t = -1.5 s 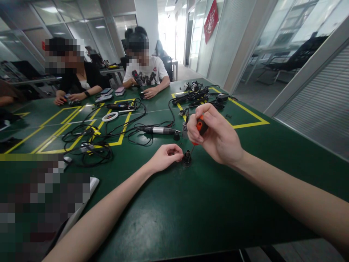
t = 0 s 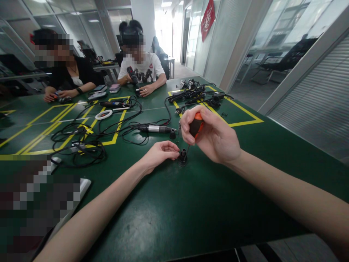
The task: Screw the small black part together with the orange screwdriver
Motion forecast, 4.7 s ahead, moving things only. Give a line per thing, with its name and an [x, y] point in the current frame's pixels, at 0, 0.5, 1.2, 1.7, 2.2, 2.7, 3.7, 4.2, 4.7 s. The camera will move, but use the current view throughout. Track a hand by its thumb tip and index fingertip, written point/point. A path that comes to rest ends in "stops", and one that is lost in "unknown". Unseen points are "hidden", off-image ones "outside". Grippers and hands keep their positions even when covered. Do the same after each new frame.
left hand: [182, 157]/[179, 152] [180, 159]/[182, 154] [181, 158]/[182, 154] [180, 158]/[181, 154] [182, 158]/[179, 156] [182, 160]/[182, 156] [180, 158]/[181, 156] [163, 143]/[167, 143] [156, 152]/[149, 150]
right hand: [198, 109]/[190, 124] [197, 105]/[193, 117] [193, 108]/[184, 120] [193, 110]/[184, 125] [192, 114]/[189, 124] [193, 109]/[183, 123] [196, 106]/[186, 121] [194, 107]/[183, 126] [192, 111]/[189, 121]

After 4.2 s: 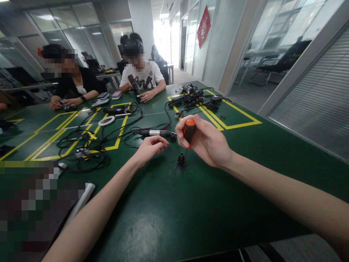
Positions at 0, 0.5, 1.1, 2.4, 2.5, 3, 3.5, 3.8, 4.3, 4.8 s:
left hand: [164, 147]/[168, 147] [157, 156]/[150, 154] [160, 153]/[158, 155] [185, 158]/[183, 156] [184, 158]/[182, 156] [178, 159]/[181, 157] [178, 159]/[182, 158] [178, 159]/[181, 158] [181, 158]/[182, 154] [177, 159]/[180, 158]
right hand: [190, 113]/[181, 130] [188, 116]/[187, 125] [191, 110]/[185, 125] [193, 108]/[185, 128] [194, 107]/[185, 128] [196, 104]/[185, 128] [195, 108]/[188, 124] [191, 112]/[187, 125] [193, 111]/[187, 125] [193, 106]/[186, 128]

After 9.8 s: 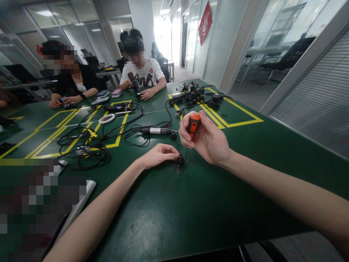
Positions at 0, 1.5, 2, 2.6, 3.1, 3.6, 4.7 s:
right hand: [196, 104]/[186, 128] [197, 105]/[188, 127] [194, 110]/[190, 127] [195, 106]/[189, 129] [195, 111]/[194, 125] [196, 112]/[192, 126] [196, 105]/[188, 127]

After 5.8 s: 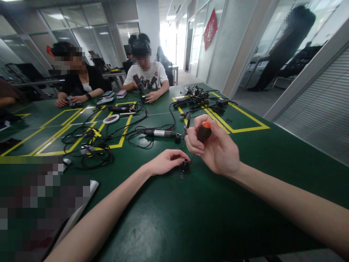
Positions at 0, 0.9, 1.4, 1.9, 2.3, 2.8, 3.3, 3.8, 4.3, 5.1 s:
left hand: [188, 161]/[190, 163] [188, 161]/[190, 162] [187, 162]/[189, 162] [188, 164]/[190, 162] [188, 161]/[189, 162] [188, 164]/[189, 163] [189, 163]/[188, 162] [182, 172]/[188, 164] [185, 179]/[189, 166] [185, 178]/[189, 166]

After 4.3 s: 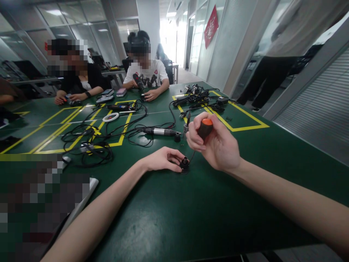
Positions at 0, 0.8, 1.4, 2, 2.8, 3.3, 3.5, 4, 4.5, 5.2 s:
left hand: [184, 176]/[188, 164] [184, 176]/[188, 164] [184, 175]/[186, 163] [185, 175]/[184, 164] [184, 166]/[190, 158] [183, 171]/[185, 160] [184, 172]/[187, 159] [184, 173]/[184, 159] [183, 171]/[184, 159] [182, 166]/[186, 160]
right hand: [207, 111]/[198, 130] [206, 115]/[201, 128] [210, 107]/[196, 132] [207, 114]/[201, 128] [211, 111]/[202, 127] [210, 108]/[198, 131] [214, 103]/[200, 134] [208, 107]/[197, 134] [208, 114]/[199, 128] [211, 110]/[197, 132]

